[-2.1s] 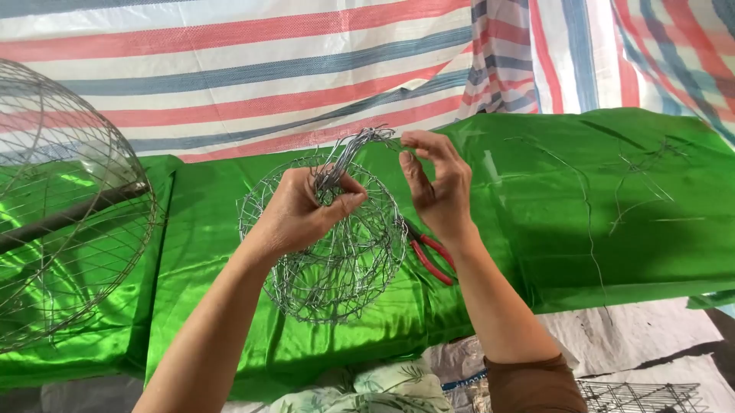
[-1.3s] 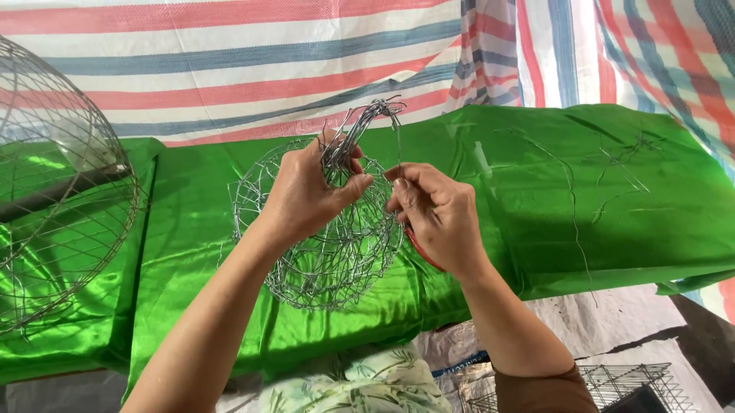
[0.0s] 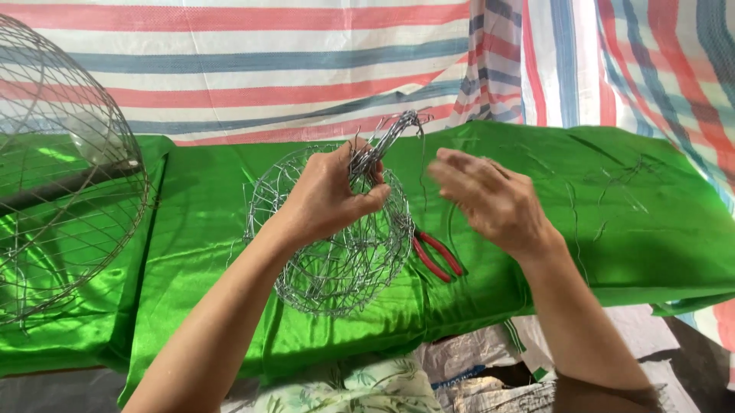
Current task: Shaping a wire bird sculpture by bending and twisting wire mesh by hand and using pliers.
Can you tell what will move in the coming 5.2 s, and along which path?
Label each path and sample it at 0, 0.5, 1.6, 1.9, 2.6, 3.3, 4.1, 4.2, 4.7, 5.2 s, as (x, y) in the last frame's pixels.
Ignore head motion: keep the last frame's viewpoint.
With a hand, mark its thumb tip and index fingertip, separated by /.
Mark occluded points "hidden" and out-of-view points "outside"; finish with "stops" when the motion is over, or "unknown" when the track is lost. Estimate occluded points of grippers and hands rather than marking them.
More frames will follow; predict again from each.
silver wire bird sculpture: (333, 225) (337, 228) (343, 231) (343, 230) (343, 228) (342, 227) (347, 226) (347, 227) (365, 237) (381, 244)
left hand: (382, 190)/(377, 172) (383, 190)/(378, 177) (401, 204)/(393, 188) (401, 204)/(391, 189) (398, 206)/(398, 190) (390, 199)/(387, 180) (388, 196)/(387, 179) (384, 194)/(385, 177) (407, 173)/(436, 101) (391, 147)/(386, 143)
right hand: (445, 191)/(433, 172) (406, 203)/(414, 170) (427, 197)/(452, 176) (433, 222)/(447, 180) (432, 170)/(463, 186) (403, 165)/(442, 165) (404, 166)/(417, 106) (400, 167)/(427, 101) (405, 174)/(417, 122) (412, 173)/(415, 132)

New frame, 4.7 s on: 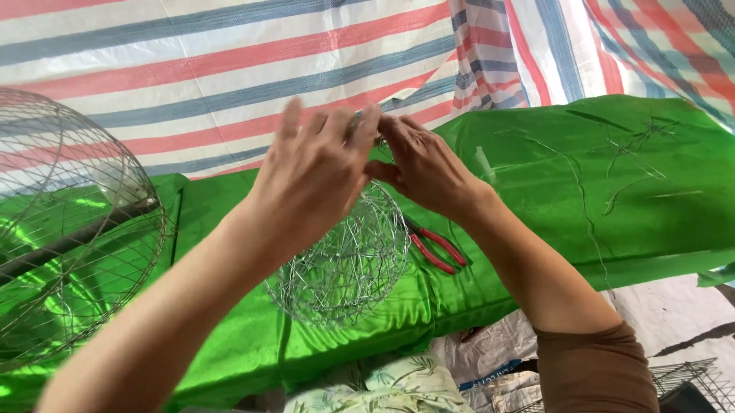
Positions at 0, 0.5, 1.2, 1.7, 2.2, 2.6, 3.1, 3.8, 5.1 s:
silver wire bird sculpture: (333, 233) (349, 237) (355, 240) (351, 239) (352, 241) (348, 239) (346, 242) (348, 241) (344, 246)
left hand: (364, 169)/(371, 99) (345, 148)/(337, 144) (344, 139)/(339, 140) (343, 141)/(340, 137) (374, 164)/(348, 149) (374, 157)/(341, 142) (363, 155)/(340, 144) (370, 156)/(334, 146) (349, 132)/(360, 135)
right hand: (360, 170)/(365, 121) (368, 169)/(365, 130) (363, 161)/(381, 133) (377, 160)/(388, 154) (396, 165)/(390, 169) (407, 153)/(412, 120) (367, 164)/(371, 147) (384, 150)/(372, 127) (391, 166)/(395, 158)

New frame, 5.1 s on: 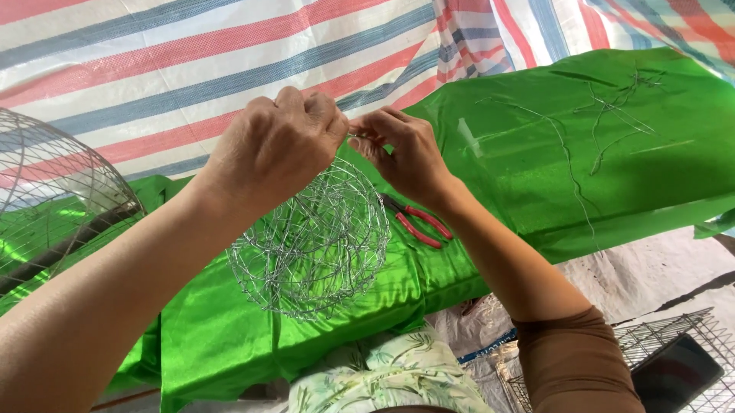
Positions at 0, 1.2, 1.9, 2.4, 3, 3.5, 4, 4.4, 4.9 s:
silver wire bird sculpture: (309, 226) (304, 230) (295, 228) (292, 224) (283, 227) (283, 226) (279, 233) (289, 238) (296, 239)
left hand: (297, 107)/(310, 109) (316, 118)/(320, 119) (313, 130)/(318, 100) (240, 136)/(209, 70) (270, 171)/(255, 141) (273, 156)/(262, 134) (290, 159)/(279, 141) (314, 175)/(309, 162) (306, 175)/(281, 106)
right hand: (350, 140)/(354, 130) (351, 151)/(342, 120) (345, 188)/(336, 170) (337, 178)/(333, 173) (319, 196)/(316, 181) (323, 236)/(296, 213) (329, 216)/(331, 203) (345, 61)/(348, 79) (341, 79)/(349, 88)

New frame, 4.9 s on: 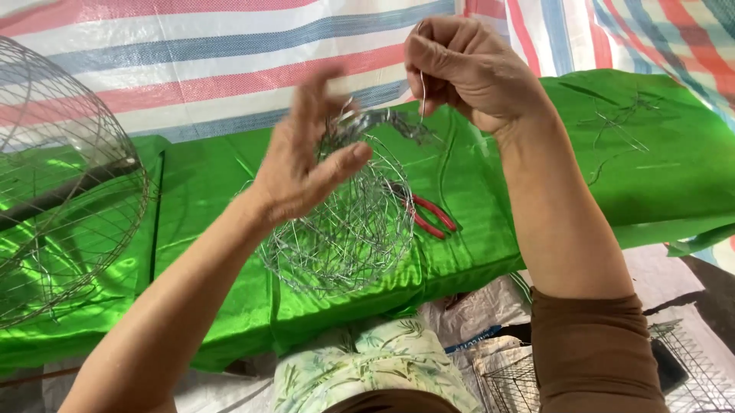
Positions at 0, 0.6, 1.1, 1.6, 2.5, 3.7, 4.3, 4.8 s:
silver wire bird sculpture: (338, 210) (340, 208) (337, 206) (325, 201) (323, 205) (321, 201) (331, 203) (318, 209)
left hand: (367, 145)/(344, 74) (412, 157)/(396, 117) (405, 147)/(386, 127) (378, 119)/(378, 96) (373, 131)/(384, 102) (347, 144)/(337, 51) (314, 223)/(280, 148) (305, 229)/(281, 168)
right hand: (410, 54)/(412, 65) (404, 45)/(410, 64) (393, 107)/(375, 128) (372, 162)/(374, 164) (397, 89)/(387, 97) (414, 119)/(396, 95) (442, 134)/(437, 102) (429, 145)/(421, 122)

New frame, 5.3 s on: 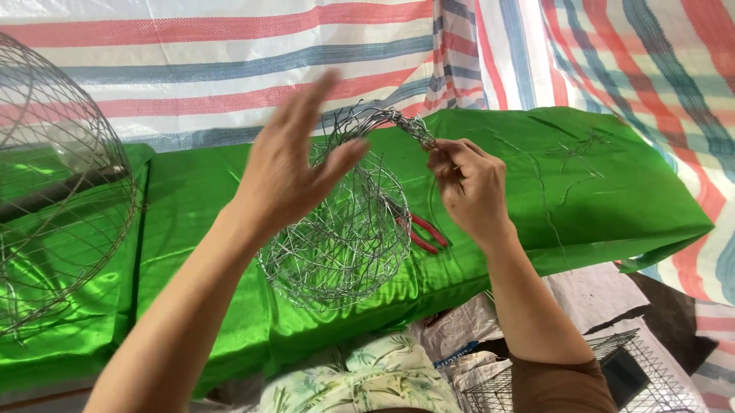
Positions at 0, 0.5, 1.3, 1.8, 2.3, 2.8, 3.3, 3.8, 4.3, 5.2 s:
silver wire bird sculpture: (336, 220) (345, 223) (352, 217) (361, 209) (365, 206) (367, 209) (363, 205) (340, 215) (325, 225) (348, 214)
left hand: (364, 142)/(336, 72) (419, 156)/(413, 146) (374, 139)/(372, 139) (371, 143)/(373, 140) (372, 144)/(375, 138) (375, 146)/(378, 136) (350, 137)/(308, 69) (350, 254)/(310, 183) (338, 243)/(307, 191) (335, 244)/(318, 199)
right hand: (437, 156)/(427, 155) (444, 147)/(461, 181) (426, 164)/(427, 150) (436, 173)/(424, 110) (416, 166)/(413, 137) (411, 136)/(416, 132) (452, 164)/(448, 134) (392, 233)/(384, 196) (389, 232)/(388, 192) (389, 238)/(387, 196)

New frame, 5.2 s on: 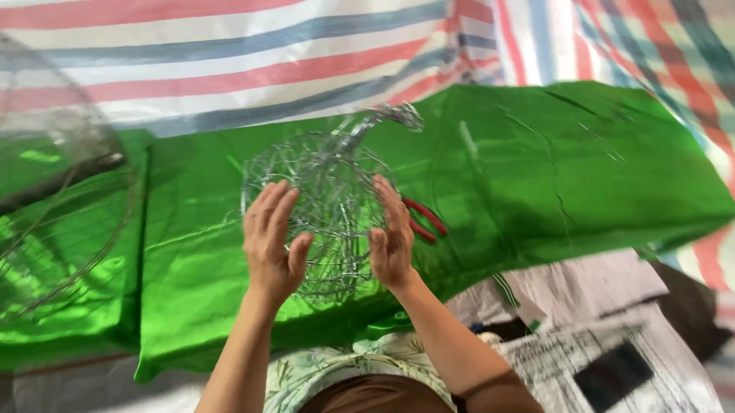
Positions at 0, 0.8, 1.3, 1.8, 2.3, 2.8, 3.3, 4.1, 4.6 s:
silver wire bird sculpture: (326, 208) (329, 207) (332, 190) (311, 176) (279, 168) (268, 159) (280, 166) (280, 180) (288, 182)
left hand: (314, 238)/(298, 190) (341, 223)/(253, 106) (374, 208)/(358, 140) (346, 185)/(345, 154) (307, 148)/(312, 118) (300, 137)/(296, 109) (314, 144)/(310, 129) (328, 139)/(319, 124) (298, 151)/(303, 137)
right hand: (372, 231)/(373, 186) (351, 245)/(383, 154) (333, 223)/(365, 149) (318, 231)/(340, 133) (296, 221)/(294, 104) (289, 199)/(290, 98) (297, 197)/(313, 102) (298, 208)/(318, 105) (259, 212)/(298, 101)

